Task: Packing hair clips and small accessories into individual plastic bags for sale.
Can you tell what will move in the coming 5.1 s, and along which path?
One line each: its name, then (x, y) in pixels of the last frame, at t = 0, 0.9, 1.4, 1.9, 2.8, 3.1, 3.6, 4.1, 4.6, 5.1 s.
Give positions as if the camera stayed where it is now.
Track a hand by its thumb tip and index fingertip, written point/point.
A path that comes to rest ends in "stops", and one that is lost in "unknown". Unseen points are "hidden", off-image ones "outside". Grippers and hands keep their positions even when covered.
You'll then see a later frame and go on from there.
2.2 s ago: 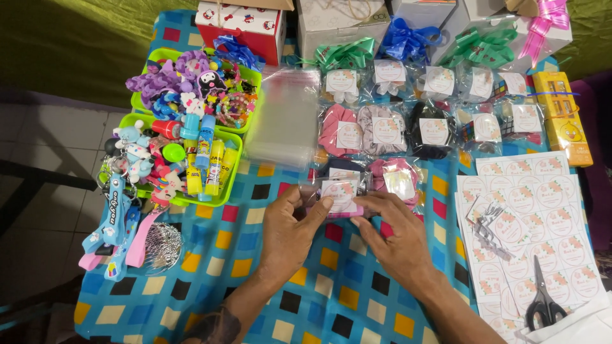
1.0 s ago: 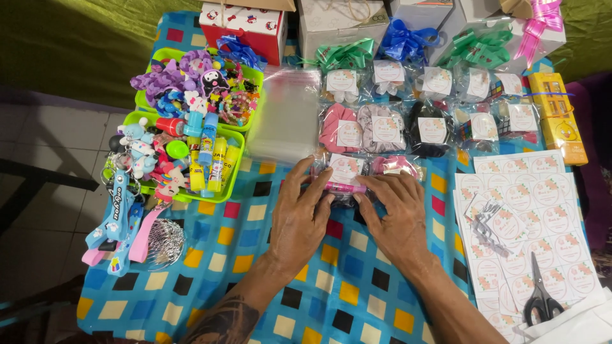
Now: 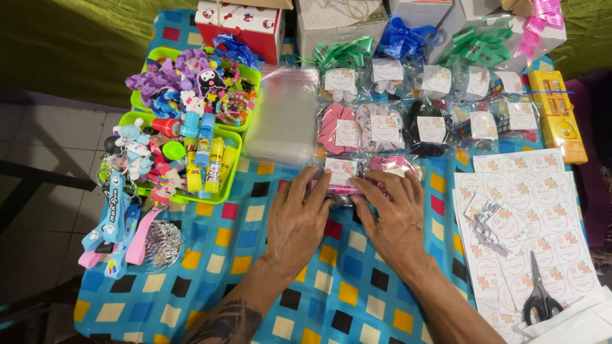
clear plastic bag: hidden hidden hidden hidden (293, 181) (341, 181) (345, 237) (341, 248) (345, 256) (359, 238)
left hand: (332, 195)/(331, 171) (338, 199)/(330, 172) (346, 204)/(335, 171) (348, 222)/(333, 229) (248, 165)/(292, 152) (322, 195)/(333, 183) (349, 226)/(352, 215) (352, 236)/(354, 225) (355, 254)/(358, 229) (354, 252)/(357, 229)
right hand: (356, 195)/(354, 179) (350, 195)/(349, 174) (359, 194)/(358, 171) (288, 158)/(285, 135) (296, 183)/(307, 184) (359, 200)/(364, 182) (376, 196)/(369, 194) (363, 220)/(359, 220) (373, 231)/(369, 229) (383, 218)/(372, 220)

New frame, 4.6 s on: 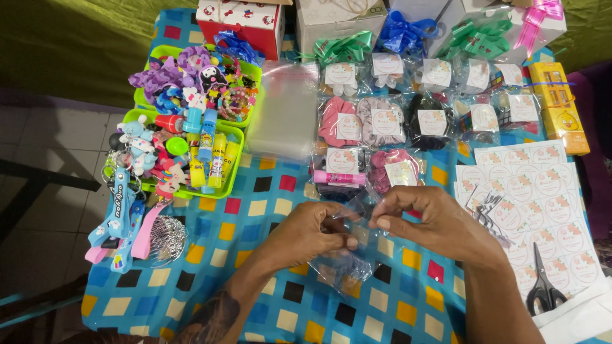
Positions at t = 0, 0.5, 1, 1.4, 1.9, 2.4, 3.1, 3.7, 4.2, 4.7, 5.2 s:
clear plastic bag: (349, 247) (363, 229) (361, 228) (354, 245) (352, 267) (347, 268) (346, 269) (344, 275) (359, 275) (352, 274) (345, 260)
yellow glue stick: (216, 161) (216, 161) (216, 161) (216, 161) (216, 161) (216, 161) (216, 161) (215, 163) (382, 147) (393, 186) (371, 201)
left hand: (359, 245)/(361, 221) (357, 243)/(360, 221) (349, 218)/(352, 206) (356, 255)/(367, 212) (360, 246)/(368, 210) (360, 235)/(355, 225) (359, 234)/(357, 234) (357, 237)/(356, 229) (368, 244)/(373, 244) (366, 232)/(370, 232) (358, 211)/(356, 217)
right hand: (377, 221)/(373, 220) (386, 209)/(375, 211) (395, 204)/(386, 208) (383, 227)/(369, 235) (372, 231)/(367, 233) (367, 228)/(370, 232) (235, 144)/(217, 139) (205, 196)/(198, 127) (365, 150)/(368, 119) (390, 176)/(370, 161) (372, 191)/(362, 167)

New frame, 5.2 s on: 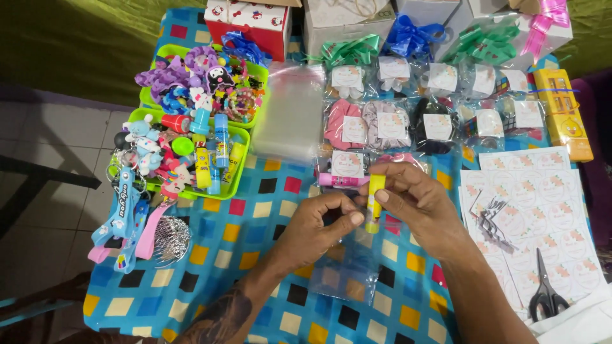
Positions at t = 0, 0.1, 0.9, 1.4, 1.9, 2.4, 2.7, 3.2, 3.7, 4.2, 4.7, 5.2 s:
clear plastic bag: (348, 263) (346, 260) (343, 266) (337, 264) (352, 253) (352, 254) (352, 254) (350, 243) (367, 226) (382, 204) (383, 201) (361, 222)
yellow glue stick: (375, 204) (374, 206) (368, 245) (359, 242) (368, 222) (366, 230) (364, 238) (353, 246) (355, 254) (371, 230) (368, 233) (365, 236)
left hand: (362, 214)/(360, 219) (361, 210)/(358, 212) (363, 212)/(356, 209) (360, 208)/(353, 210) (366, 226)/(364, 216) (370, 224)/(368, 214) (366, 221)/(367, 211) (358, 220)/(367, 198) (363, 223)/(367, 205) (368, 233)/(371, 212) (361, 219)/(365, 204) (358, 229)/(364, 203)
right hand: (376, 194)/(367, 169) (376, 197)/(370, 173) (364, 213)/(352, 213) (354, 233)/(350, 217) (367, 219)/(358, 203) (364, 219)/(354, 209) (364, 219)/(358, 211) (372, 209)/(369, 198) (394, 197)/(400, 195) (393, 177)/(398, 176) (437, 153)/(436, 156) (279, 99)/(241, 92)

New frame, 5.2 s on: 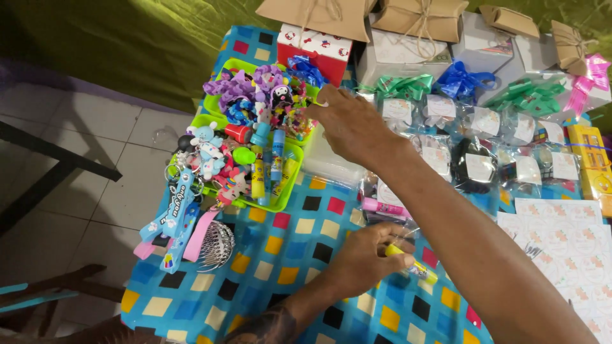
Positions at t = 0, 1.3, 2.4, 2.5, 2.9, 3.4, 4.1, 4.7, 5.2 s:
clear plastic bag: (411, 250) (431, 237) (446, 236) (446, 236) (448, 236) (453, 249) (435, 229) (437, 244) (430, 234)
yellow glue stick: (412, 265) (410, 258) (423, 255) (422, 255) (424, 255) (425, 259) (412, 249) (420, 276) (417, 264)
colorful bead bracelet: (299, 120) (382, 129) (543, 169) (544, 171) (494, 213) (463, 246) (419, 230) (424, 249) (419, 242)
left hand: (412, 257)/(412, 232) (411, 253)/(409, 228) (416, 257)/(423, 226) (415, 257)/(422, 227) (418, 257)/(423, 225) (420, 262)/(428, 230) (411, 249)/(403, 216) (421, 275)/(429, 242) (422, 272)/(430, 243)
right hand: (339, 123)/(303, 111) (397, 123)/(391, 109) (587, 168)/(580, 154) (585, 172)/(582, 159) (526, 211)/(510, 198) (478, 237)/(450, 234) (480, 238)/(481, 236) (464, 235)/(454, 226) (473, 224)/(466, 224)

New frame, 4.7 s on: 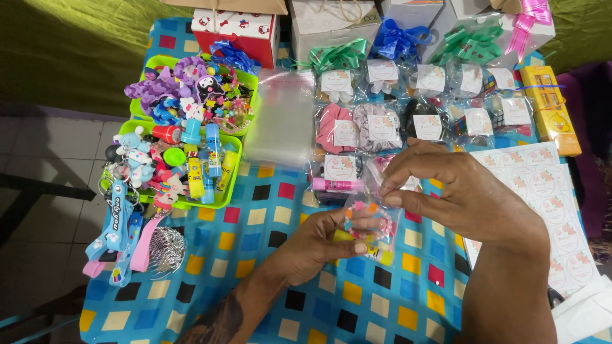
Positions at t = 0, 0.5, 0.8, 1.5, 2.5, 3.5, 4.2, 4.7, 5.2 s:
clear plastic bag: (373, 216) (369, 206) (367, 203) (366, 201) (368, 203) (370, 209) (373, 202) (367, 202) (366, 204)
yellow glue stick: (366, 249) (362, 238) (359, 237) (357, 234) (357, 236) (360, 239) (358, 237) (356, 235) (354, 234)
colorful bead bracelet: (367, 222) (361, 216) (359, 213) (357, 209) (360, 212) (364, 215) (364, 220) (356, 215) (350, 209)
square floral paper label: hidden hidden hidden hidden (503, 213) (405, 137) (378, 193) (363, 210) (363, 219)
left hand: (365, 249)/(375, 214) (365, 246)/(375, 214) (362, 241)/(369, 203) (360, 231)/(365, 201) (365, 234)/(368, 206) (365, 239)/(371, 203) (362, 232)/(370, 201) (361, 234)/(368, 203) (362, 227)/(371, 205)
right hand: (389, 204)/(379, 195) (404, 189)/(400, 191) (409, 180)/(405, 186) (467, 139)/(463, 137) (513, 213)/(516, 210) (421, 144)/(418, 134) (404, 174)/(383, 193) (387, 204)/(368, 210) (379, 217)/(356, 209)

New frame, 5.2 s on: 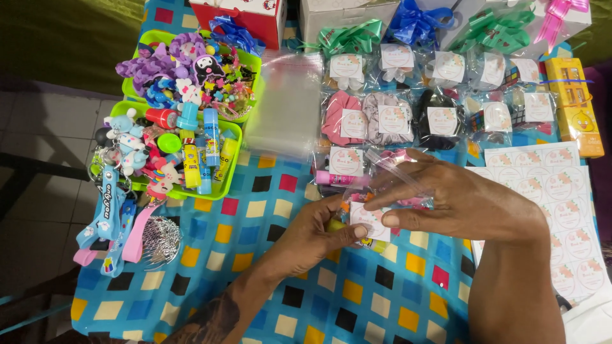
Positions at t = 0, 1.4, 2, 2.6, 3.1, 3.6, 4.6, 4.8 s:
clear plastic bag: (373, 205) (367, 207) (355, 201) (356, 207) (357, 205) (358, 214) stops
yellow glue stick: (359, 237) (350, 228) (357, 231) (356, 226) (353, 217) (357, 230) stops
square floral paper label: (369, 222) (360, 219) (359, 224) (357, 222) (357, 213) (362, 219) stops
left hand: (368, 230)/(378, 206) (353, 209)/(363, 196) (338, 201)/(328, 174) (334, 204)/(329, 196) (340, 205)/(339, 189) (363, 221)/(350, 186) (352, 209)/(349, 212) (353, 208)/(347, 213)
right hand: (388, 222)/(363, 211) (384, 213)/(376, 207) (383, 205)/(398, 187) (394, 207)/(391, 196) (385, 207)/(391, 193) (394, 205)/(396, 204) (367, 215)/(377, 228) (366, 215)/(370, 220)

